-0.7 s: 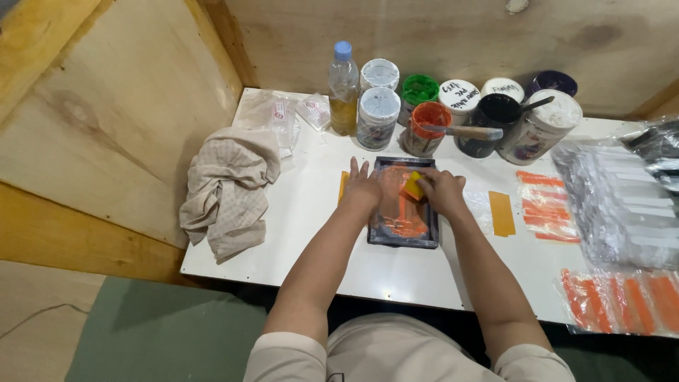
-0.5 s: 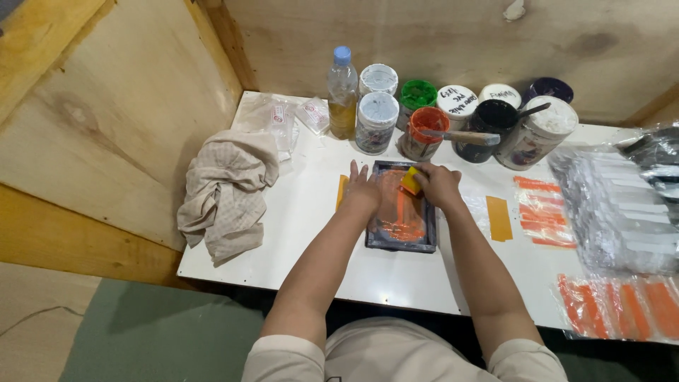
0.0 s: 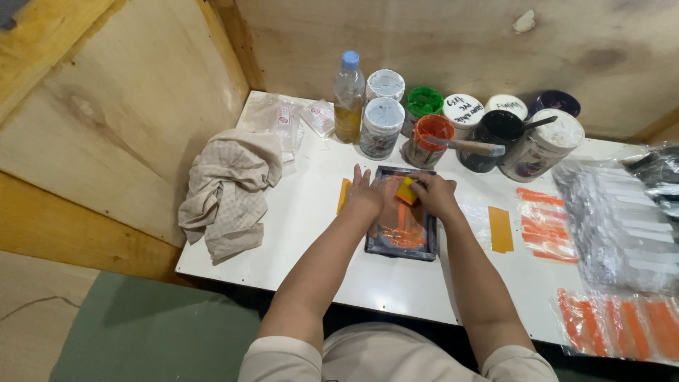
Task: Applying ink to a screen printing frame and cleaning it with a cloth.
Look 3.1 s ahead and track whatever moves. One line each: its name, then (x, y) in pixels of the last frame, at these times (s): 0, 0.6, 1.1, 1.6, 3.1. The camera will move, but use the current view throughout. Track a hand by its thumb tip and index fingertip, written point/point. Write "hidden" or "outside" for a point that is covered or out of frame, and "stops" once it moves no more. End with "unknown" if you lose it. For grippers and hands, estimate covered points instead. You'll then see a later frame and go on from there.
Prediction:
left hand: (355, 228)/(380, 187) (356, 225)/(380, 191) (357, 224)/(381, 190) (358, 225)/(382, 190) (368, 238)/(378, 190)

